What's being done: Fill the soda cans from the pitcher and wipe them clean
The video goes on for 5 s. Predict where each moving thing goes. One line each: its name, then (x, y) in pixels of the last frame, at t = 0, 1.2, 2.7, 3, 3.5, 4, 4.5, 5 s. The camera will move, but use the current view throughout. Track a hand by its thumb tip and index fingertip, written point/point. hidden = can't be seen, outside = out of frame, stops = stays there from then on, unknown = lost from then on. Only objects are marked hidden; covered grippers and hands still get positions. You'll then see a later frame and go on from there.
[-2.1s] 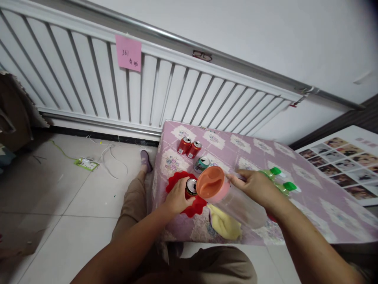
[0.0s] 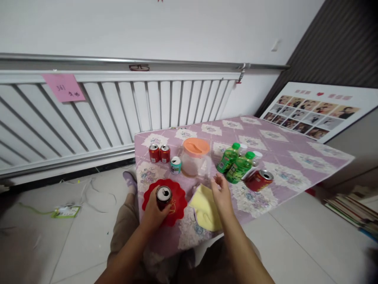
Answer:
yellow cloth: (205, 208) (180, 183) (194, 196) (183, 198) (183, 197) (184, 213) stops
right hand: (212, 179)/(215, 173) (171, 183)/(166, 177) (184, 193)/(180, 188) (173, 200)/(168, 194) (175, 188)/(168, 182) (171, 202)/(168, 196) stops

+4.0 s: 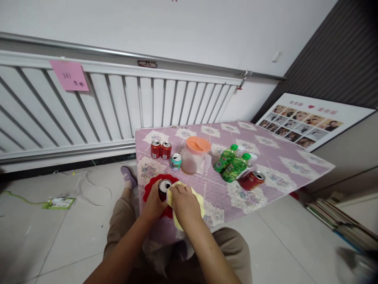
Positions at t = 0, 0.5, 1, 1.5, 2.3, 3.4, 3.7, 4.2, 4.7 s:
yellow cloth: (185, 204) (186, 204) (185, 203) (185, 202) (185, 201) (187, 185) (190, 192) (190, 201) (195, 195)
right hand: (173, 194)/(169, 189) (173, 192)/(171, 190) (173, 192)/(170, 188) (174, 192)/(170, 187) (174, 193)/(171, 188) (173, 181)/(171, 180) (176, 185)/(174, 185) (175, 192)/(173, 191) (194, 185)/(193, 177)

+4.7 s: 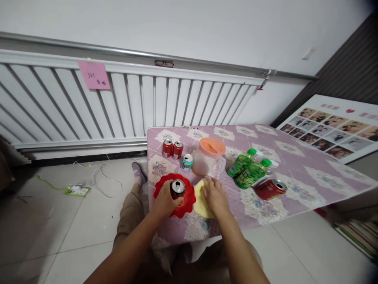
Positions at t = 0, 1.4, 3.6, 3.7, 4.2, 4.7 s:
dark red soda can: (177, 190) (196, 202) (261, 193) stops
left hand: (180, 198)/(174, 181) (196, 209)/(199, 185) (198, 243)/(205, 243) stops
right hand: (206, 189)/(205, 180) (196, 220)/(197, 188) unknown

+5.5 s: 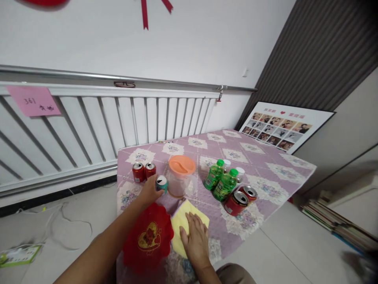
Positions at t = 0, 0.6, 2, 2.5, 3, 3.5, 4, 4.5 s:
teal soda can: (162, 185) (162, 185) (146, 219) (145, 220) (147, 219) stops
left hand: (162, 190)/(160, 175) (162, 189)/(161, 174) (151, 224)/(144, 203) (143, 231)/(141, 201) (149, 228)/(144, 203) (137, 241)/(131, 216) (138, 241)/(132, 218) (147, 229)/(141, 201)
right hand: (183, 227)/(186, 214) (183, 227)/(185, 214) (182, 225)/(185, 214) (182, 226)/(185, 214) (182, 226)/(185, 214) (185, 227)/(184, 214) (194, 225)/(187, 212) (198, 189)/(199, 184)

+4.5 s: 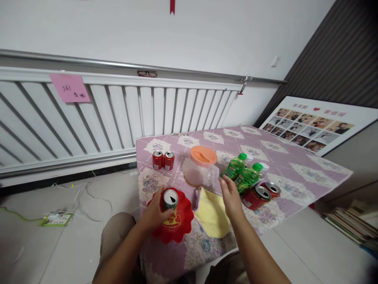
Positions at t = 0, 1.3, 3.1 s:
clear pitcher with orange lid: (200, 165) hidden (207, 200)

